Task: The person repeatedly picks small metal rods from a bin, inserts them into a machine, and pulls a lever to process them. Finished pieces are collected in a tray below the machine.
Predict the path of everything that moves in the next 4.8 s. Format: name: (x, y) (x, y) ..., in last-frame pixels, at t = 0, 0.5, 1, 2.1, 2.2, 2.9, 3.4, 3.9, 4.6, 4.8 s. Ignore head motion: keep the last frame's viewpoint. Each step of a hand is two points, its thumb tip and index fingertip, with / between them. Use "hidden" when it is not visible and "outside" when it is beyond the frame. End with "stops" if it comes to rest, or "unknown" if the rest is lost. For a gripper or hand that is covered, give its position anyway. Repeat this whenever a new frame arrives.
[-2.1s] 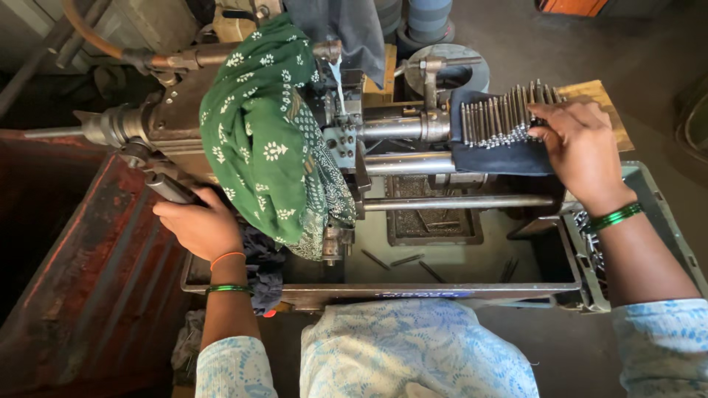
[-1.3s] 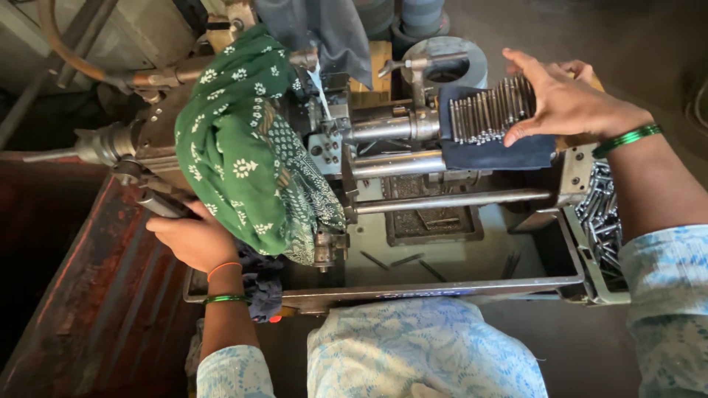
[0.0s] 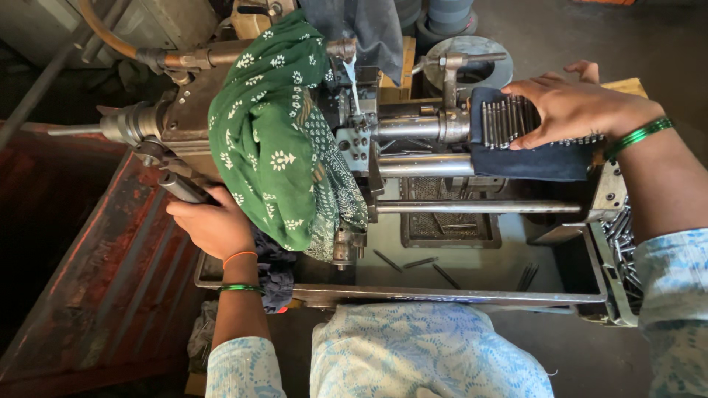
dark metal lever handle: (185, 189) (182, 187) (175, 187) (146, 190) (144, 192) (143, 196) (158, 186) (161, 190) (156, 196) (155, 196)
small steel rod: hidden hidden hidden (329, 111) (333, 116) (346, 117) hidden hidden hidden hidden
left hand: (213, 186)/(191, 202) (208, 183)/(187, 200) (201, 183)/(182, 201) (169, 187)/(145, 199) (169, 190)/(142, 201) (168, 193)/(147, 208) (184, 182)/(163, 202) (190, 189)/(168, 207) (184, 193)/(164, 213) (185, 193)/(165, 213)
right hand: (521, 155)/(514, 93) (507, 152)/(499, 94) (484, 149)/(486, 100) (332, 111)/(336, 110) (341, 112)/(345, 114) (369, 112)/(361, 109) (362, 104)/(343, 97) (381, 125)/(354, 107) (374, 134)/(352, 113) (374, 134)/(353, 113)

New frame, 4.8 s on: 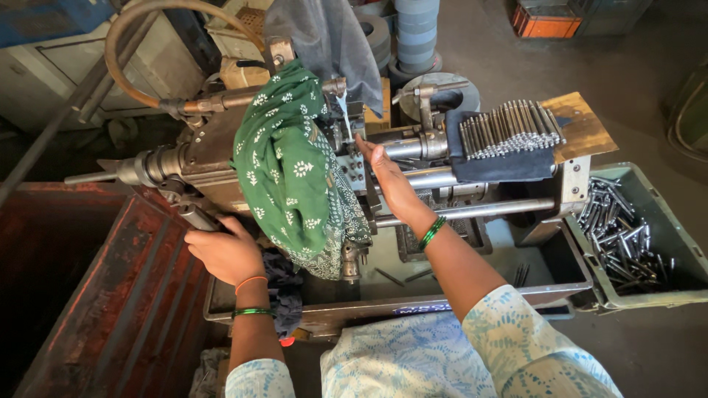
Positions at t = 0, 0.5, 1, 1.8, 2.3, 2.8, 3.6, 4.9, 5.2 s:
right hand: (379, 148)/(358, 138) (377, 149)/(358, 139) (377, 149)/(358, 137) (377, 150)/(360, 139) (376, 150)/(361, 137) (374, 151)/(359, 138) (550, 92)/(556, 103) (501, 235)/(502, 226) (493, 248)/(495, 241)

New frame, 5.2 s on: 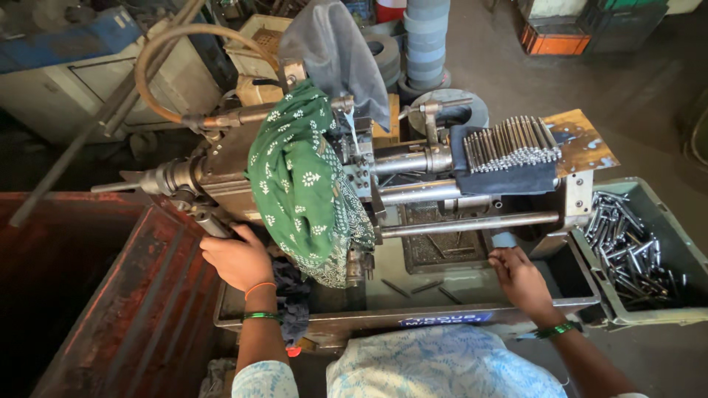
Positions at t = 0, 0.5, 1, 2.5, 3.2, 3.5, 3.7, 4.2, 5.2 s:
small steel rod: hidden (472, 238) (354, 154) (357, 149) stops
right hand: (491, 259)/(493, 253) (468, 250)/(466, 240) (361, 153)/(367, 154) (364, 144)/(366, 149) (367, 148)/(368, 153) (365, 148)/(367, 152) (366, 146)/(368, 152) stops

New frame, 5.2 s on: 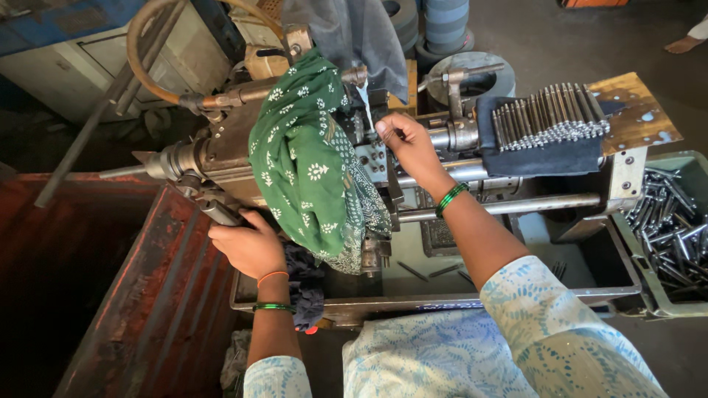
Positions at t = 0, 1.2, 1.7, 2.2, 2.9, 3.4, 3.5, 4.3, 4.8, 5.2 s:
dark metal lever handle: (222, 214) (215, 218) (211, 221) (209, 222) (211, 220) (210, 220) (212, 220) (218, 221) stops
small steel rod: (372, 130) (365, 136) (359, 138) (375, 138) (373, 137) hidden hidden hidden hidden hidden
left hand: (245, 208)/(228, 226) (237, 214)/(224, 232) (232, 218)/(216, 232) (231, 218)/(216, 234) (234, 217)/(218, 232) (234, 218)/(216, 232) (234, 218)/(217, 232) (239, 217)/(225, 236) stops
right hand: (378, 127)/(382, 135) (370, 132)/(373, 140) (363, 136)/(366, 141) (392, 135)/(389, 136) (396, 132)/(390, 131) (382, 135)/(363, 131) (383, 139)/(367, 135) (399, 155)/(381, 137) (400, 158)/(380, 136) (398, 161)/(379, 139)

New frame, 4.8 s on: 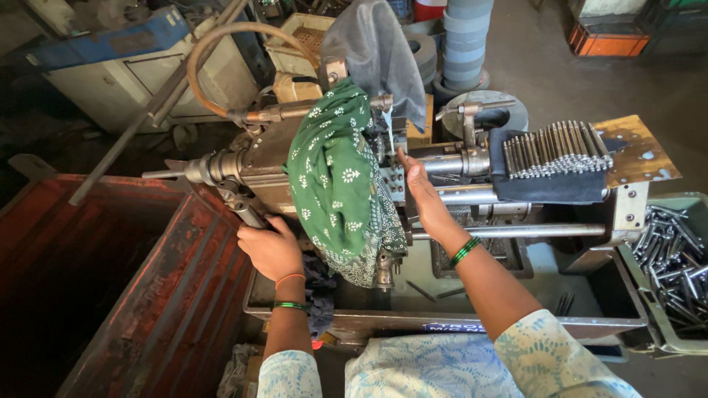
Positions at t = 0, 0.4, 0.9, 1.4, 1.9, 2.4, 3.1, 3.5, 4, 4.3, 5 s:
dark metal lever handle: (251, 217) (249, 218) (245, 219) (245, 218) (245, 218) (248, 220) (249, 219) (250, 219) (248, 219) (253, 212) (269, 205)
left hand: (270, 215)/(254, 229) (268, 217)/(251, 230) (265, 219)/(250, 233) (265, 219)/(248, 231) (266, 219)/(250, 233) (268, 219)/(252, 232) (269, 219)/(252, 230) (270, 218)/(253, 230) (267, 218)/(252, 232) (273, 210)/(256, 222) (304, 199)/(281, 213)
right hand: (416, 168)/(399, 151) (414, 170)/(398, 154) (411, 173)/(395, 155) (410, 172)/(394, 156) (412, 172)/(397, 155) (414, 173)/(399, 155) (417, 173)/(401, 154) (416, 172)/(402, 154) (424, 160)/(399, 156) (464, 233)/(448, 229) (693, 288)/(693, 270)

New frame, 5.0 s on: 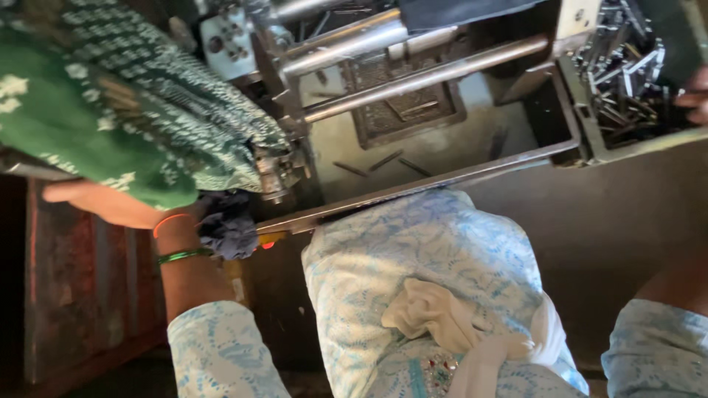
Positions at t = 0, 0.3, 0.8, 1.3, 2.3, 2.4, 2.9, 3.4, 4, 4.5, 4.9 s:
dark metal lever handle: (33, 169) (39, 167) (42, 159) (42, 158) (39, 156) (39, 157) (39, 158) (43, 158) (46, 158) (52, 158) (53, 169)
left hand: (96, 138)/(74, 170) (95, 139)/(68, 169) (97, 135)/(82, 165) (98, 130)/(81, 160) (92, 131)/(80, 161) (96, 131)/(84, 162) (91, 131)/(77, 161) (91, 135)/(64, 162) (98, 126)/(75, 162) (100, 127)/(74, 167) (87, 143)/(60, 178)
right hand: (625, 122)/(629, 96) (668, 111)/(683, 93) (646, 45)/(662, 37) (646, 48)/(655, 50) (591, 72)/(615, 74) (590, 73)/(623, 69) (628, 43)/(628, 51) (613, 84)/(622, 76) (669, 17)/(655, 27) (616, 56)/(605, 49) (640, 52)/(638, 57)

